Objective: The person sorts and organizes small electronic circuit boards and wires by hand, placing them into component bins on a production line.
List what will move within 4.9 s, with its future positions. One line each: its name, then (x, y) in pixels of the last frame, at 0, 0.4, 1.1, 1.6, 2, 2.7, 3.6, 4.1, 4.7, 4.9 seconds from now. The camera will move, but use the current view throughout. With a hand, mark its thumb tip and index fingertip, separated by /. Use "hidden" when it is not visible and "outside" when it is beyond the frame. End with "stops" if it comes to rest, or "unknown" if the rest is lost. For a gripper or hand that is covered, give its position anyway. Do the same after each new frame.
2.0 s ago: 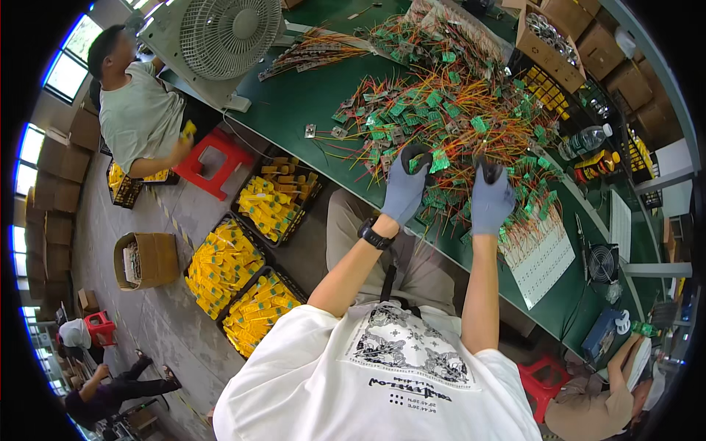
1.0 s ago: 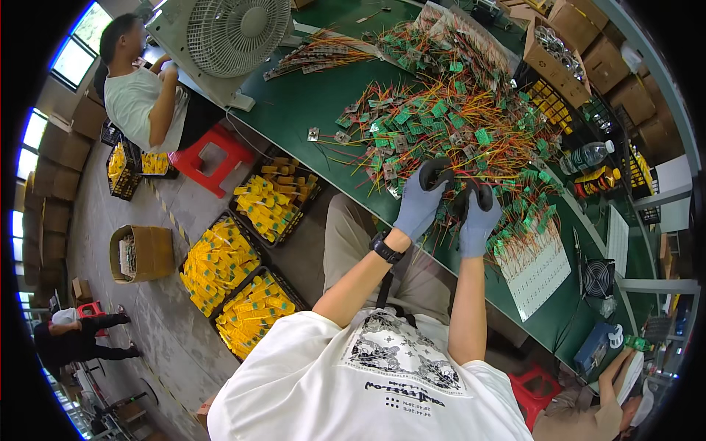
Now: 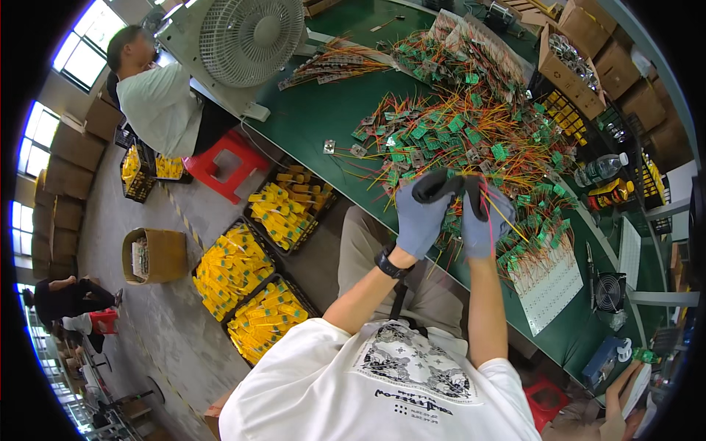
green circuit board strip with wires: (461, 185) (424, 84) hidden hidden hidden hidden hidden hidden hidden hidden
green circuit board strip with wires: hidden hidden (304, 72) (309, 70) (287, 42) (445, 239) (446, 190) (452, 210) (467, 179) (461, 190)
left hand: (448, 188)/(443, 173) (391, 85)/(384, 75) (298, 87)/(294, 75) (294, 72)/(288, 71) (274, 44)/(270, 45) (434, 251)/(449, 214) (430, 197)/(431, 177) (448, 214)/(445, 189) (452, 178)/(453, 158) (455, 192)/(461, 177)
right hand: (463, 184)/(467, 180) (438, 103)/(454, 102) (484, 284)/(491, 276) (481, 278)/(492, 269) (483, 274)/(491, 264) (469, 235)/(468, 224) (503, 157)/(523, 150) (455, 217)/(463, 213) (479, 188)/(490, 184) (460, 194)/(466, 191)

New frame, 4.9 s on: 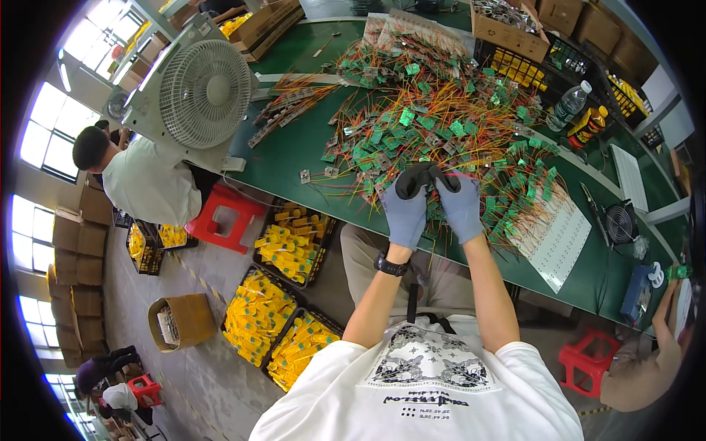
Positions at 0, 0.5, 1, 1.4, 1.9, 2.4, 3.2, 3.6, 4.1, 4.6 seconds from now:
green circuit board strip with wires: hidden hidden (256, 125) (255, 122) (341, 175) (405, 228) (404, 189) (325, 188) (323, 161) hidden
left hand: (424, 180)/(425, 164) (325, 117)/(315, 105) (260, 142)/(248, 136) (249, 128)/(246, 130) (313, 183)/(311, 178) (410, 232)/(404, 217) (399, 196)/(394, 182) (322, 192)/(320, 184) (308, 156)/(306, 151) (299, 104)/(294, 91)
right hand: (431, 180)/(438, 175) (479, 174)/(487, 159) (510, 262)/(515, 255) (505, 255)/(507, 247) (454, 247)/(456, 227) (423, 224)/(430, 216) (412, 186)/(417, 177) (337, 177)/(350, 166) (334, 156)/(349, 147) (391, 240)/(387, 221)

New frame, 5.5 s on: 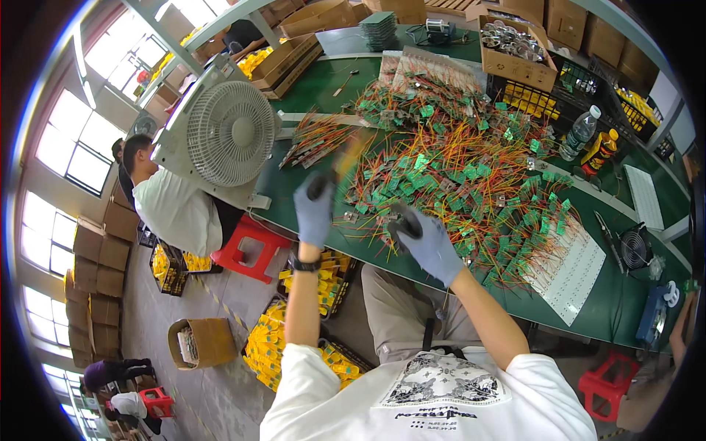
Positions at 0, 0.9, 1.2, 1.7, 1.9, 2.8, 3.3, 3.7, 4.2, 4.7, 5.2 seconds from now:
green circuit board strip with wires: (340, 171) (360, 223) (363, 220) (343, 222) (349, 223) (348, 241) hidden hidden hidden hidden hidden
bunch of wired circuit board strips: (313, 142) (313, 142) (313, 142) (313, 142) (313, 142) (313, 142) (313, 142) (315, 141) (319, 149) (316, 181) (311, 184)
left hand: (329, 183)/(326, 172) (353, 233)/(353, 223) (351, 223)/(350, 214) (339, 233)/(333, 225) (346, 236)/(342, 226) (345, 248)/(341, 238) (337, 205)/(327, 195) (338, 199)/(332, 196) stops
right hand: (397, 233)/(398, 215) (365, 226)/(375, 218) (366, 206)/(372, 213) (355, 203)/(364, 206) (352, 217)/(361, 217) (350, 238)/(356, 235) (343, 184)/(355, 162) (320, 137)/(320, 122) (316, 144)/(314, 126) (319, 160)/(313, 143) (322, 156)/(316, 142)

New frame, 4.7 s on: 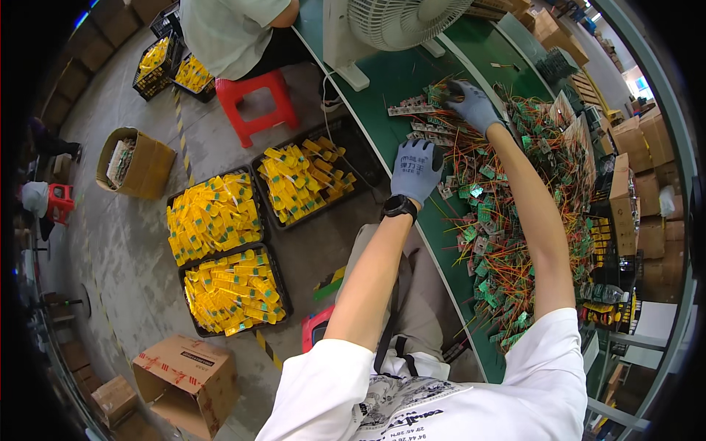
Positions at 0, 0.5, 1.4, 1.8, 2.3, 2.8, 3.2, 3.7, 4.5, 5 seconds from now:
green circuit board strip with wires: (439, 96) (433, 96) (469, 204) (449, 225) (447, 227) (447, 195) (436, 181) (457, 173) hidden hidden
green circuit board strip with wires: hidden hidden hidden hidden hidden hidden hidden hidden (446, 111) (507, 135)
left hand: (439, 160)/(432, 151) (436, 162)/(429, 151) (450, 209)/(453, 179) (431, 231)/(432, 218) (450, 232)/(448, 213) (442, 194)/(442, 188) (429, 182)/(429, 181) (448, 177)/(453, 173) (454, 127)/(444, 120) (495, 143)/(504, 131)
right hand: (445, 101)/(450, 82) (454, 103)/(459, 85) (493, 217)/(492, 197) (492, 273)/(509, 254) (465, 232)/(473, 229) (456, 206)/(461, 206) (454, 193)/(461, 189) (460, 184)/(461, 187) (434, 263)/(433, 253) (481, 239)/(485, 226)

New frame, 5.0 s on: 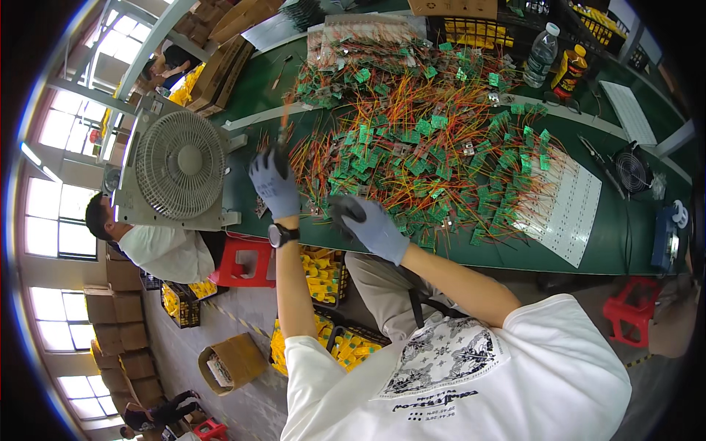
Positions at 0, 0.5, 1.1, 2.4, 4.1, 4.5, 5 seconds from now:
green circuit board strip with wires: (280, 147) (337, 222) (344, 229) (325, 212) hidden hidden hidden
green circuit board strip with wires: hidden hidden hidden hidden (235, 186) (250, 231) (367, 262)
left hand: (284, 161)/(276, 149) (336, 231)/(322, 214) (345, 233)/(334, 226) (325, 222)/(318, 215) (239, 194)/(239, 190) (267, 236)/(259, 228) (356, 275)/(356, 257)
right hand: (337, 220)/(337, 206) (353, 224)/(346, 206) (353, 214)/(356, 198) (336, 200)/(335, 186) (362, 268)/(345, 249) (320, 233)/(313, 212) (377, 241)/(378, 240)

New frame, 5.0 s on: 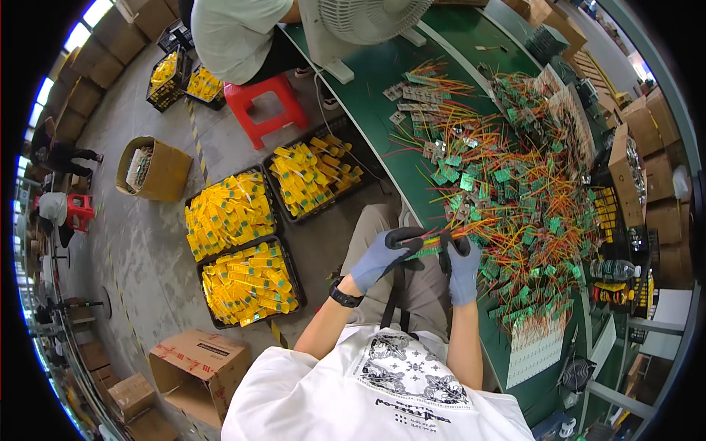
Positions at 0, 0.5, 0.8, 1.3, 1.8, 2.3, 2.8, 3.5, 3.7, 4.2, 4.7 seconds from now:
green circuit board strip with wires: (426, 246) (439, 171) (439, 191) (438, 191) hidden hidden hidden hidden hidden hidden hidden
green circuit board strip with wires: hidden hidden hidden hidden hidden (425, 71) (399, 56) (430, 221) (431, 193) (444, 177) (441, 157)
left hand: (417, 249)/(425, 234) (424, 171)/(425, 158) (431, 196)/(434, 182) (427, 197)/(430, 184) (426, 117)/(418, 101) (417, 80)/(417, 70) (405, 57)/(399, 41) (417, 221)/(419, 204) (433, 197)/(430, 189) (428, 175)/(426, 164) (424, 157)/(420, 148)
right hand: (446, 240)/(447, 240) (462, 172)/(472, 172) (444, 194)/(451, 188) (446, 197)/(453, 191) (467, 175)/(477, 169) (427, 237)/(428, 225) (417, 233)/(419, 220) (453, 218)/(452, 218) (456, 191)/(458, 195) (462, 177)/(470, 178) (466, 161)/(477, 161)

